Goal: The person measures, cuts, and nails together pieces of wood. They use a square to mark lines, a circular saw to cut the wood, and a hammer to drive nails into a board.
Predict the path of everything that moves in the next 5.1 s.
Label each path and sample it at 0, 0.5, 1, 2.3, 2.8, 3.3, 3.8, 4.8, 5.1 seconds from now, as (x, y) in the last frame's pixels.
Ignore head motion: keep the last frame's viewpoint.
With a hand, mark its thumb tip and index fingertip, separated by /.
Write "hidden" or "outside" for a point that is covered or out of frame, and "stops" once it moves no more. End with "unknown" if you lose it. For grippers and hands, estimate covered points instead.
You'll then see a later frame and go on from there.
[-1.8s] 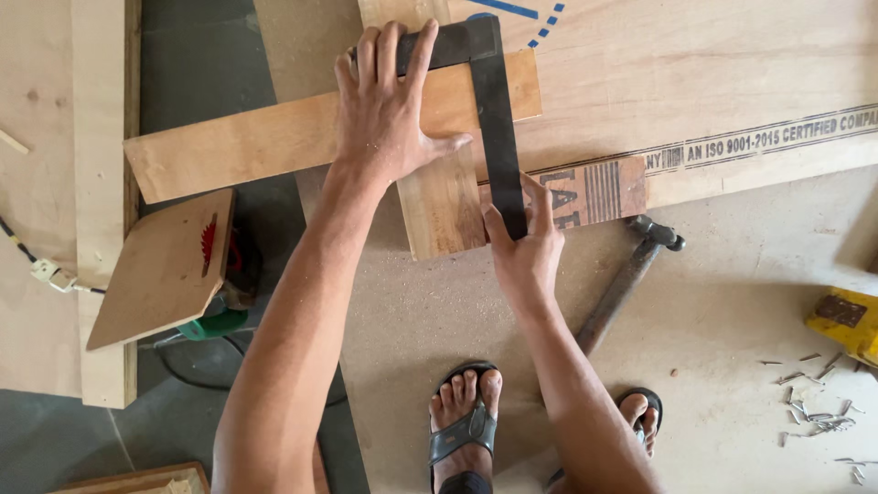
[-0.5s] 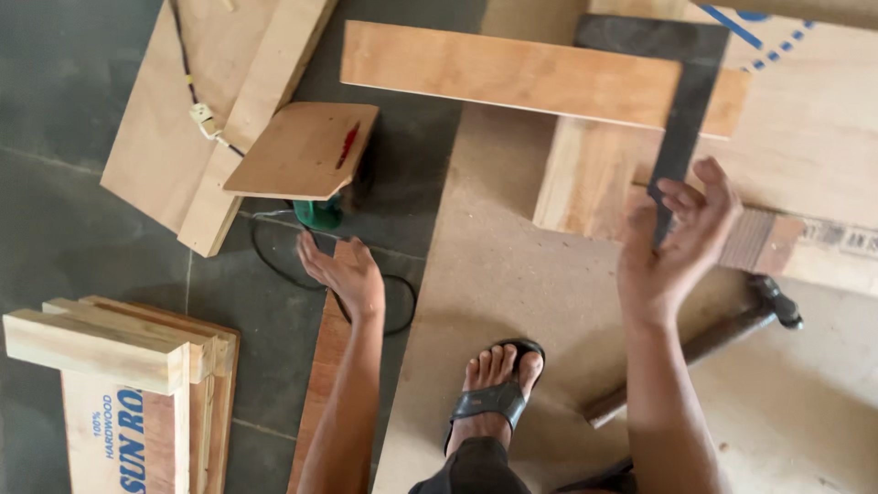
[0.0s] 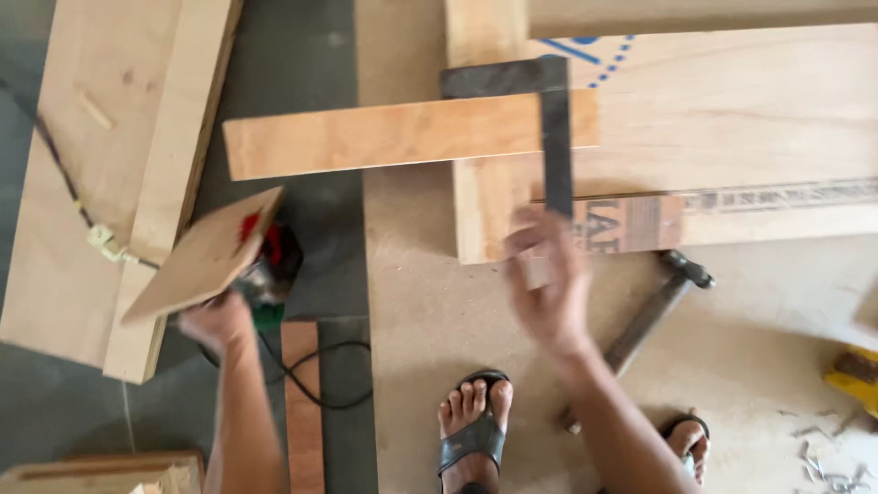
black metal try square: (556, 130) (556, 130) (556, 130) (573, 133) (572, 131) (572, 129) (570, 134) (546, 120) (546, 120)
long plywood strips: (412, 134) (412, 134) (412, 134) (422, 117) (421, 116) (422, 117) (420, 120) (408, 76) (408, 76)
green circular saw with plywood base: (226, 261) (256, 430) (836, 253) (744, 162) (748, 125) (760, 97) (753, 54) (415, 251) (147, 281)
left hand: (219, 270)/(204, 268) (355, 399)/(387, 344) (608, 424)/(589, 401) (547, 150)/(547, 42) (545, 153)/(543, 44) (556, 150)/(541, 44) (546, 152)/(539, 49) (464, 319)/(432, 275) (199, 337)/(203, 323)
right hand: (520, 251)/(520, 220) outside/(369, 443) (853, 285)/(848, 243) (762, 168)/(745, 175) (760, 129)/(743, 138) (763, 93)/(746, 116) (773, 37)/(754, 61) (475, 338)/(463, 314) (424, 293)/(414, 250)

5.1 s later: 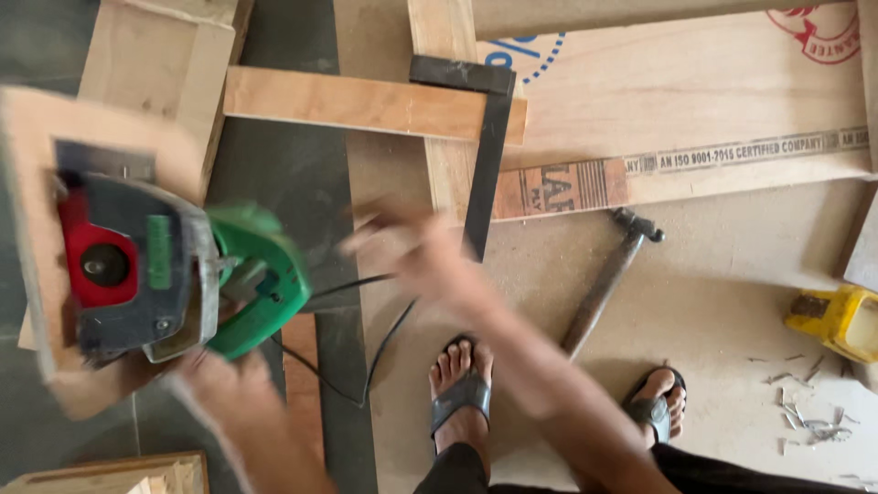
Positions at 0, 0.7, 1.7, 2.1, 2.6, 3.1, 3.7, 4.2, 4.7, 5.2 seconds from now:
green circular saw with plywood base: (151, 261) (230, 281) (260, 266) (231, 217) stops
small plywood offcuts: hidden (521, 104) (509, 77) (396, 156) (390, 162) (394, 160) (388, 154) (401, 150) stops
left hand: (192, 310)/(196, 303) (220, 325)/(207, 317) (280, 301)/(258, 298) (383, 245)/(372, 223) (401, 186)/(400, 177) (405, 186)/(405, 181) (369, 185)/(385, 170) (392, 189)/(394, 172) (402, 183)/(396, 168) (405, 176)/(400, 163)
right hand: (372, 253)/(365, 221) (527, 79)/(529, 64) (524, 100)/(517, 101) (429, 177)/(408, 163) (411, 184)/(406, 167) (415, 183)/(408, 165) (431, 166)/(410, 161) (436, 171)/(416, 166) (415, 177)/(412, 146) (419, 178)/(407, 150)

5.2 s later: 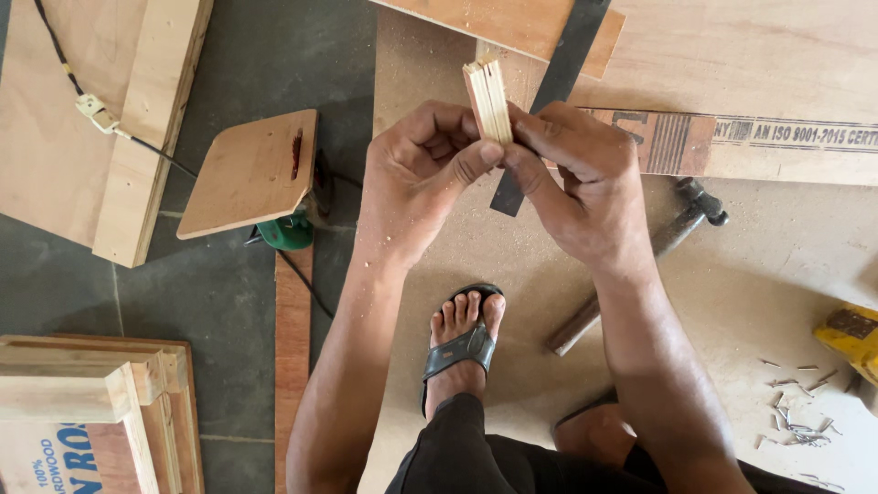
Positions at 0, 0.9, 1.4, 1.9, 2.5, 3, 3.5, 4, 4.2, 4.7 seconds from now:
black metal try square: (571, 55) (571, 55) (571, 55) (571, 55) (571, 55) (591, 57) outside outside stops
long plywood strips: (473, 14) (473, 14) (473, 14) (473, 14) (473, 14) (473, 14) outside outside outside outside
small plywood offcuts: (488, 104) (468, 120) (471, 123) outside outside hidden hidden hidden hidden hidden
printed plywood panel with end blocks: (755, 71) (755, 71) (755, 71) (755, 71) (755, 71) (755, 71) (755, 71) (755, 71) (755, 71) (791, 73)
left hand: (495, 152)/(487, 128) (459, 112)/(465, 113) (459, 119)/(468, 125) (422, 170)/(425, 155) (417, 173)/(431, 204) (438, 154)/(450, 202) (399, 50)/(417, 59) outside (567, 40)/outside (534, 142)/(525, 87)
right hand: (507, 153)/(502, 113) (475, 152)/(485, 107) (476, 145)/(499, 84) outside (586, 86)/(591, 62) (544, 130)/(577, 121) outside unknown

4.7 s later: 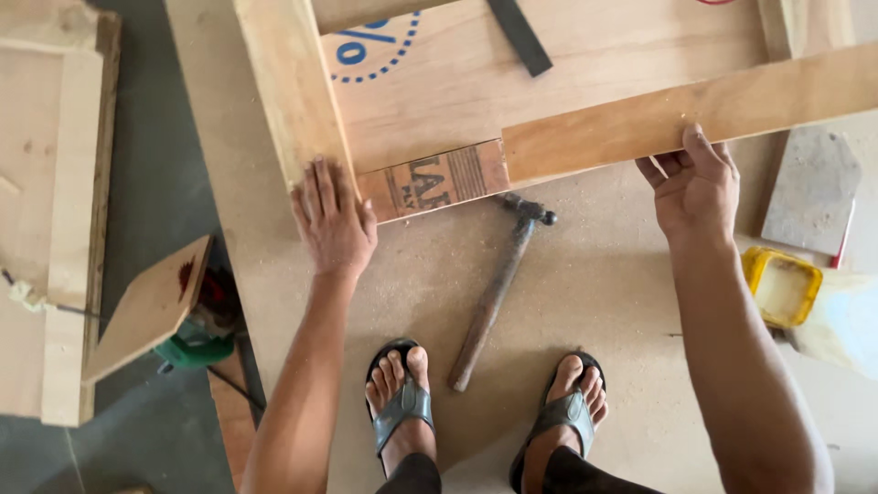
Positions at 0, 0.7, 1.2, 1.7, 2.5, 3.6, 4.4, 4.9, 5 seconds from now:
long plywood strips: (700, 114) (721, 149) (722, 161) (714, 155) (633, 167) (629, 162) (626, 169) (626, 169) (620, 159)
left hand: (366, 195)/(332, 157) (541, 311)/(529, 263) (488, 223)/(486, 186) (490, 186)/(472, 149) (494, 193)/(496, 200) (500, 186)/(500, 199) (510, 209)/(505, 227) (660, 172)/(642, 151) (680, 168)/(674, 139)
right hand: (689, 127)/(686, 114) (709, 165)/(716, 146) (726, 186)/(741, 175) (698, 182)/(699, 169) (631, 183)/(626, 177) (638, 169)/(614, 184) (737, 278)/(771, 237) (796, 246)/(822, 233) (811, 226)/(826, 218)

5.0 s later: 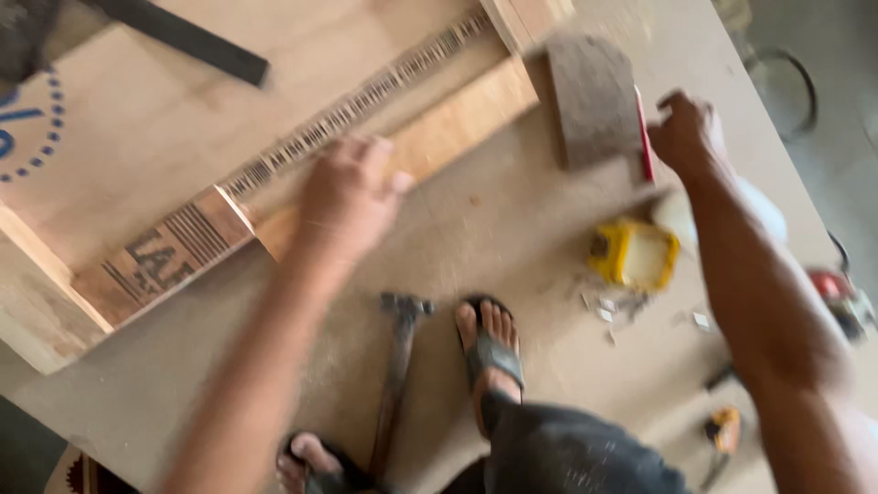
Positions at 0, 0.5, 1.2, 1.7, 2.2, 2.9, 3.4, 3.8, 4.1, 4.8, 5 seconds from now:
long plywood strips: (405, 154) (401, 180) (406, 173) (437, 157) (407, 169) (403, 168) (401, 167) (404, 166) (403, 165) (435, 203) (412, 217)
red pencil: (643, 134) (675, 105) (542, 52) (553, 71) outside outside (488, 6) (491, 7) (486, 6) (632, 22) (634, 36)
left hand: (410, 177)/(388, 146) (440, 180)/(422, 121) (423, 173)/(418, 121) (433, 171)/(432, 124) (447, 175)/(416, 118) (442, 175)/(413, 116) (442, 174)/(412, 117) (443, 174)/(413, 117) (442, 175)/(412, 117) (440, 204)/(445, 164) (421, 200)/(419, 182)
right hand: (650, 125)/(662, 109) (673, 112)/(682, 82) (531, 83)/(535, 61) (553, 97)/(556, 80) (559, 20)/outside (493, 8)/(503, 4) (492, 13)/(502, 7) outside (497, 16)/(504, 12) (632, 47)/(641, 16) (630, 75)/(651, 43)

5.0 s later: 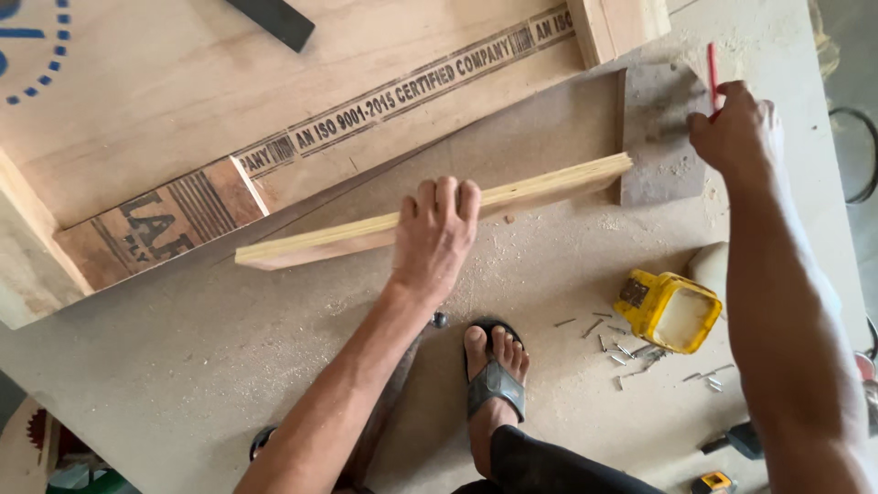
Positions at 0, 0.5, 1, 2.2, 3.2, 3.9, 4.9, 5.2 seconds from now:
black metal try square: (274, 18) (274, 18) outside (74, 98) outside outside outside outside
long plywood strips: (436, 217) (302, 262) outside outside outside outside stops
green circular saw with plywood base: (52, 453) (52, 453) (52, 453) (52, 453) (52, 453) (52, 453) outside outside
red pencil: (713, 80) (725, 111) hidden hidden hidden hidden hidden hidden
left hand: (452, 204)/(455, 186) (313, 273)/(346, 211) (4, 302)/outside outside outside outside outside outside
right hand: (695, 118)/(724, 90) (508, 21)/outside (246, 66)/outside (191, 196)/(193, 158) (26, 279)/(27, 247) outside outside outside

